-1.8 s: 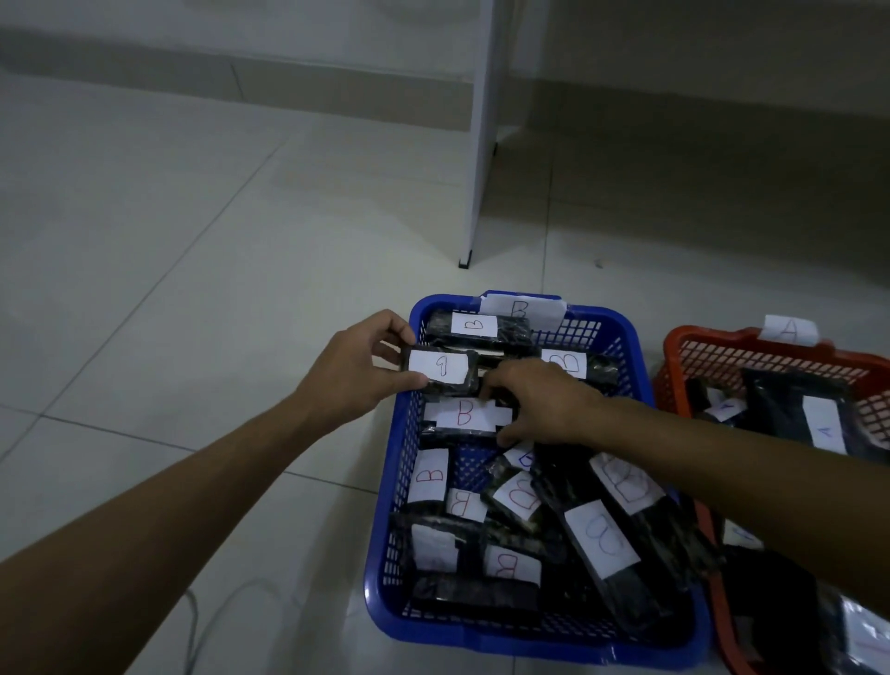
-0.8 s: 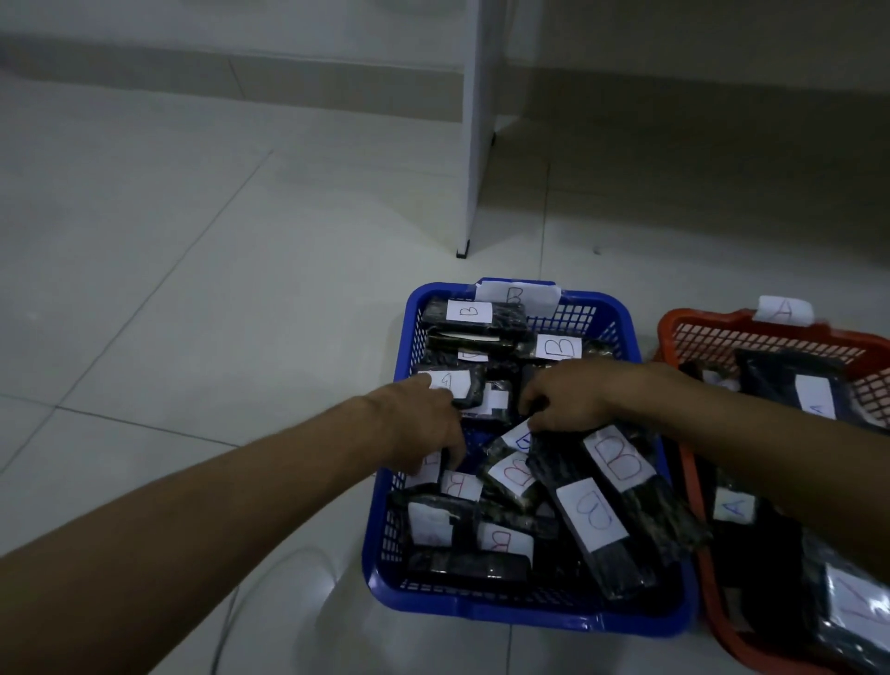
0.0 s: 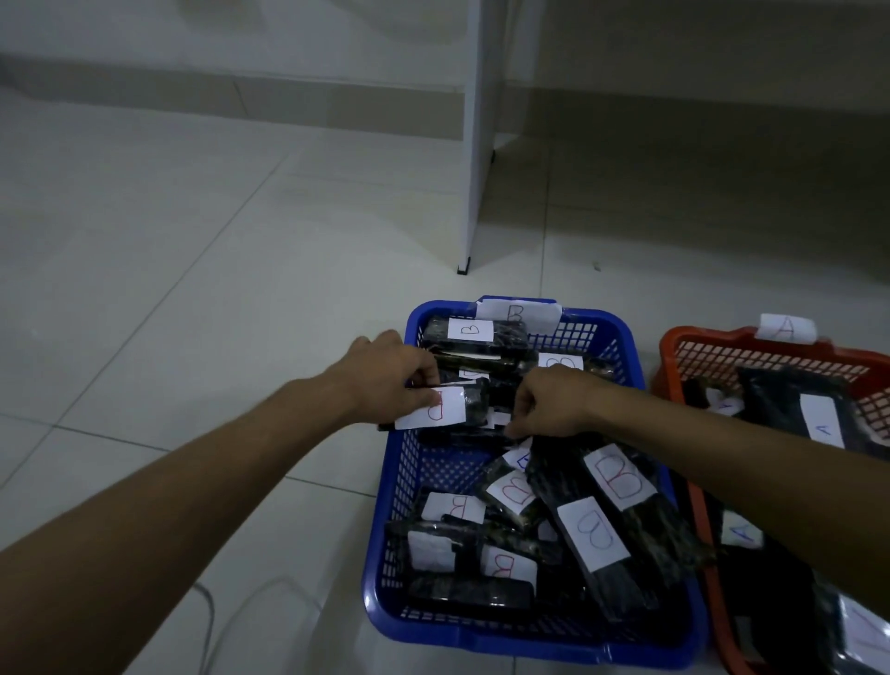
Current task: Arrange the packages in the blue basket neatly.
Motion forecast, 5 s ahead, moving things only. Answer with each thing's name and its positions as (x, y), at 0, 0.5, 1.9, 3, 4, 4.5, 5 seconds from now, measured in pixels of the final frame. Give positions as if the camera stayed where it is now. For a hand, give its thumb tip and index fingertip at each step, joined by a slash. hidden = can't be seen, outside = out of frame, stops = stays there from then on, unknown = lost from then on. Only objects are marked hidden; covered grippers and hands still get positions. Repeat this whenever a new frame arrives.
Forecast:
slim black package, red B label: (438, 406) (431, 371) (474, 357) (604, 336) (580, 341) (589, 348) (589, 348)
long camouflage package, red B label: (634, 493) (634, 493) (634, 493) (634, 493) (634, 493) (620, 428) (498, 419)
left hand: (442, 391)/(438, 384) (427, 357)/(420, 356) (471, 392)/(453, 322) (534, 383)/(532, 333) (520, 370)/(531, 329) (506, 389)/(505, 392) (477, 414)/(470, 373)
right hand: (501, 433)/(518, 423) (490, 444)/(505, 418) (506, 361)/(506, 362) (649, 321)/(655, 319) (581, 360)/(595, 360) (571, 366)/(580, 345) (529, 388)/(526, 384)

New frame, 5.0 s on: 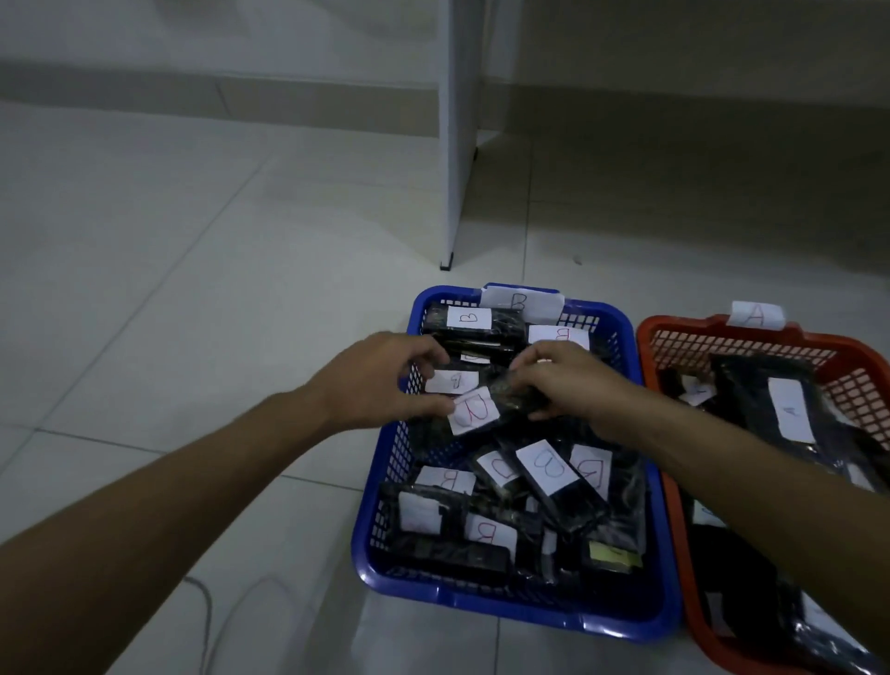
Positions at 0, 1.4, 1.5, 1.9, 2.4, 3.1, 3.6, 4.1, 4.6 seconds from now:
long camouflage package, red B label: (477, 409) (477, 437) stops
black package, blue B label: (548, 469) (548, 469) (548, 469) (548, 469) (548, 469) (548, 469) (557, 449) (565, 434) hidden
wide shiny black package, red B label: (598, 480) (598, 480) (598, 480) (598, 482) (611, 487) (447, 367) (438, 362) (428, 331) (447, 345)
left hand: (455, 403)/(449, 365) (411, 323)/(404, 318) (416, 331)/(409, 323) (509, 409)/(502, 397) (535, 412)/(536, 397) (425, 342)/(429, 336) (417, 352)/(403, 313) (487, 392)/(492, 353) (520, 396)/(529, 387)
right hand: (506, 378)/(504, 374) (454, 376)/(441, 354) (455, 380)/(444, 358) (565, 471)/(567, 413) (576, 451)/(576, 426) (516, 393)/(525, 382) (518, 453)/(519, 407) (559, 465)/(553, 399) (548, 412)/(537, 388)

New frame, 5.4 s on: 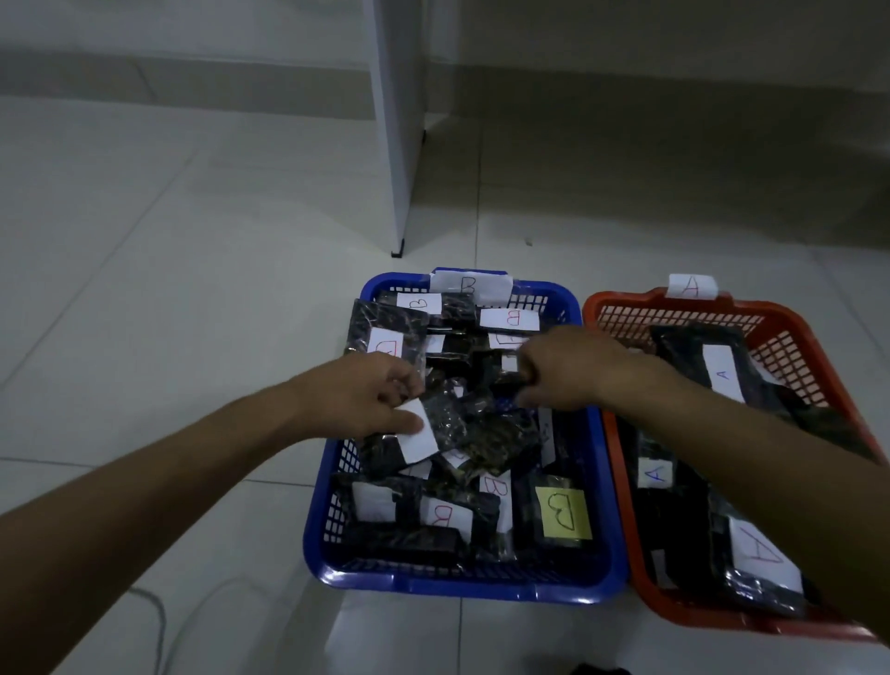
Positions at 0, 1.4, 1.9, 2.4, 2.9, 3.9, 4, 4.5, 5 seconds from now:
long camouflage package, red B label: (427, 419) (427, 419) (427, 419) (427, 419) (427, 419) (427, 419) (427, 419) (474, 380) (545, 331)
black package, blue B label: hidden (486, 433) (477, 419) (467, 406) (463, 409) (452, 372) (455, 358) (462, 315) (463, 304)
black package, thin black B label: (547, 434) (558, 402) (586, 348) (531, 376) (514, 413) (497, 406) (507, 408) stops
left hand: (427, 423)/(427, 405) (464, 399)/(470, 364) (532, 442)/(511, 404) (463, 421)/(466, 393) (440, 408)/(450, 386) (434, 376)/(429, 362) (438, 362)/(430, 349) (448, 326)/(432, 308) (449, 311)/(428, 305)
right hand: (509, 393)/(524, 378) (543, 369)/(538, 347) (586, 338)/(598, 316) (552, 364)/(540, 345) (545, 417)/(521, 395) (533, 421)/(514, 403) (524, 415)/(513, 396) (504, 382)/(498, 361) (539, 295)/(547, 291)

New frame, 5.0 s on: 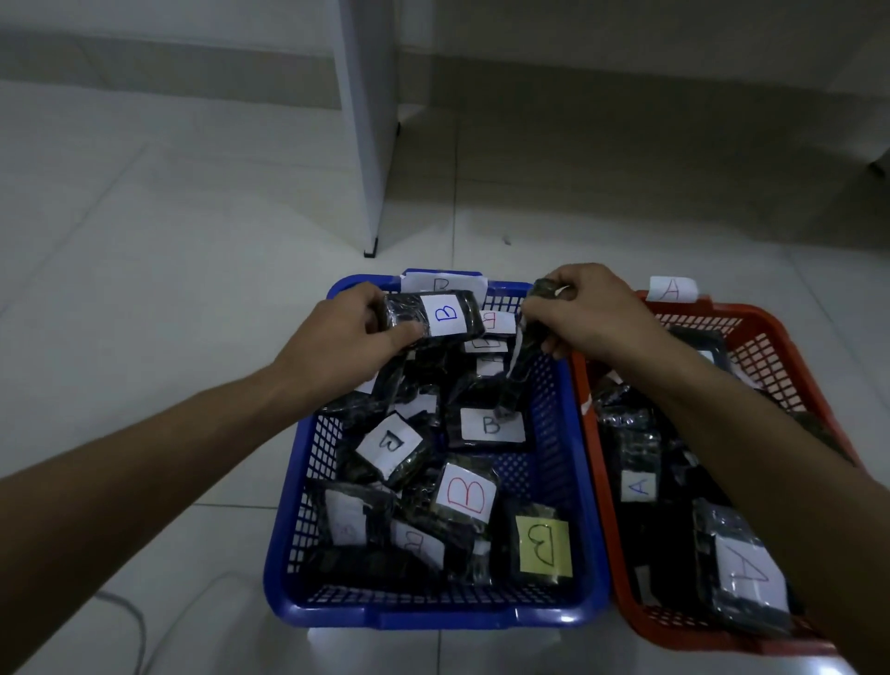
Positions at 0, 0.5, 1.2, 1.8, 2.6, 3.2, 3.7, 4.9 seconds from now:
long camouflage package, red B label: (526, 348) (532, 393) (526, 429) (423, 405) (411, 454) (410, 459) (443, 461) (444, 479)
black package, blue B label: (438, 315) (447, 329) (473, 337) (443, 286) (492, 407) (477, 408) (483, 412) (483, 412)
dark package, yellow B label: (541, 546) (541, 546) (541, 546) (541, 546) (541, 546) (541, 546) (539, 555) (511, 469)
left hand: (423, 322)/(401, 315) (430, 329)/(416, 312) (457, 363)/(440, 354) (406, 281)/(404, 269) (446, 434)/(441, 405) (436, 459)/(444, 412) (458, 474)/(458, 438) (464, 520)/(459, 463)
right hand: (518, 304)/(527, 299) (519, 312)/(514, 335) (517, 377)/(513, 337) (485, 376)/(478, 373) (502, 430)/(487, 389) (493, 422)/(497, 426) (513, 591)/(517, 509) (497, 501)/(497, 445)

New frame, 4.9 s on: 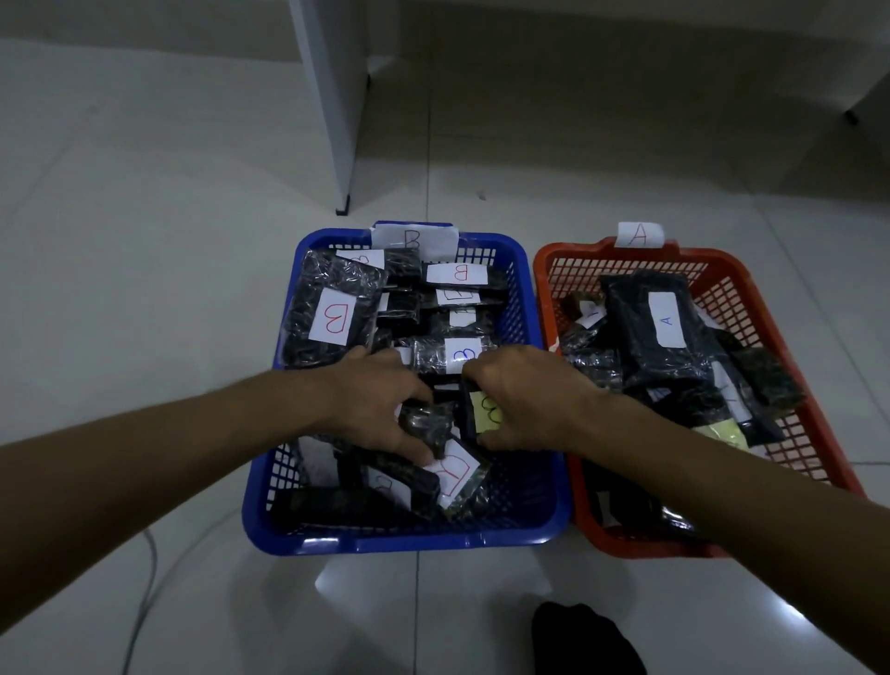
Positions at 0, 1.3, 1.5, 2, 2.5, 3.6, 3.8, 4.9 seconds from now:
long camouflage package, red B label: (421, 422) hidden hidden (383, 596) stops
dark package, yellow B label: (487, 412) (496, 426) (505, 421) (510, 436) (510, 436) (509, 447) (513, 448) (524, 543)
camouflage package, large red B label: (455, 475) (455, 475) (455, 475) (455, 475) (455, 475) (465, 498) (458, 492) (448, 383)
narrow camouflage package, red B label: hidden (461, 496) (479, 477) (486, 398) (522, 355) stops
left hand: (441, 458)/(437, 409) (447, 488)/(461, 466) (440, 485)/(459, 444) (433, 398)/(434, 377) (446, 377)/(442, 353) (458, 483)/(450, 453) (456, 506)/(454, 462) (428, 369)/(419, 384)
right hand: (473, 442)/(473, 391) (495, 466)/(477, 397) (504, 435)/(469, 379) (516, 369)/(502, 376) (514, 366)/(527, 339) (508, 456)/(477, 393) (509, 456)/(481, 391) (458, 458)/(454, 316)

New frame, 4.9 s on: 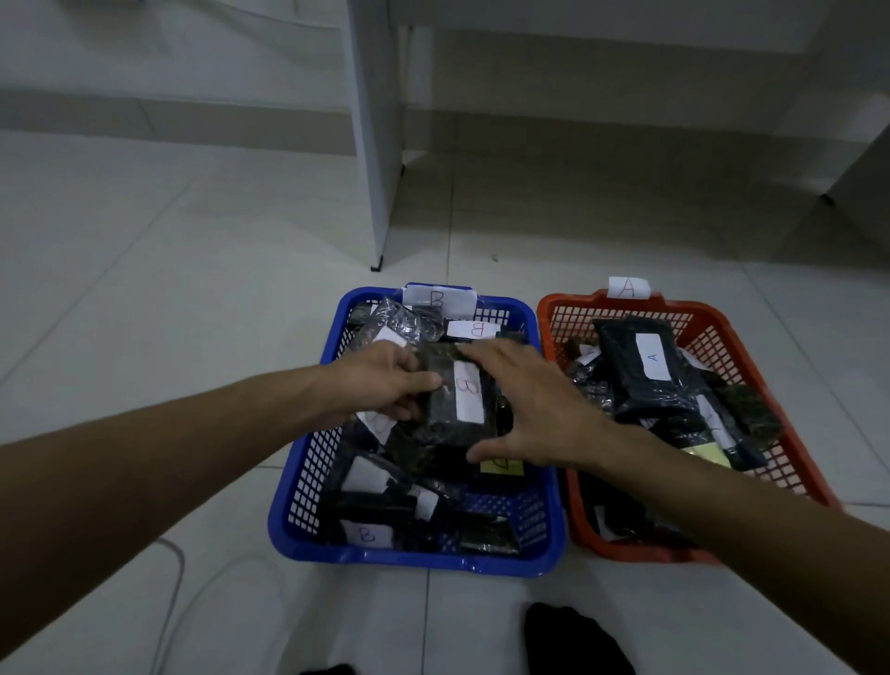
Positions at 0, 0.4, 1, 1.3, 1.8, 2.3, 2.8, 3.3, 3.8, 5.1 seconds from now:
long camouflage package, red B label: (382, 429) (382, 429) (385, 468) (342, 384) (354, 330) (346, 350) (364, 367) (372, 368) (437, 342) (415, 352)
wide shiny black package, red B label: (388, 331) (388, 331) (388, 331) (388, 331) (388, 331) (388, 331) (388, 331) (388, 331) hidden (341, 342)
camouflage package, large red B label: (455, 395) (459, 399) (476, 419) (474, 430) (464, 460) stops
black package, faint B label: (366, 476) (366, 476) (340, 495) (336, 451) (407, 357) (456, 348) (447, 363) (450, 359) hidden hidden
left hand: (438, 378)/(430, 392) (423, 422)/(428, 408) (392, 479)/(399, 439) (387, 397)/(381, 377) (411, 334)/(409, 330) (383, 353)/(383, 341) (402, 373)/(400, 355) (405, 374)/(403, 362) (431, 347)/(425, 333) (352, 322)/(347, 308)
right hand: (461, 456)/(461, 337) (465, 434)/(462, 388) (496, 443)/(497, 419) (505, 443)/(493, 419) (452, 369)/(458, 353) (476, 351)/(495, 324) (455, 395)/(471, 372) (464, 386)/(462, 341) (461, 369)/(462, 348) (428, 345)/(431, 306)

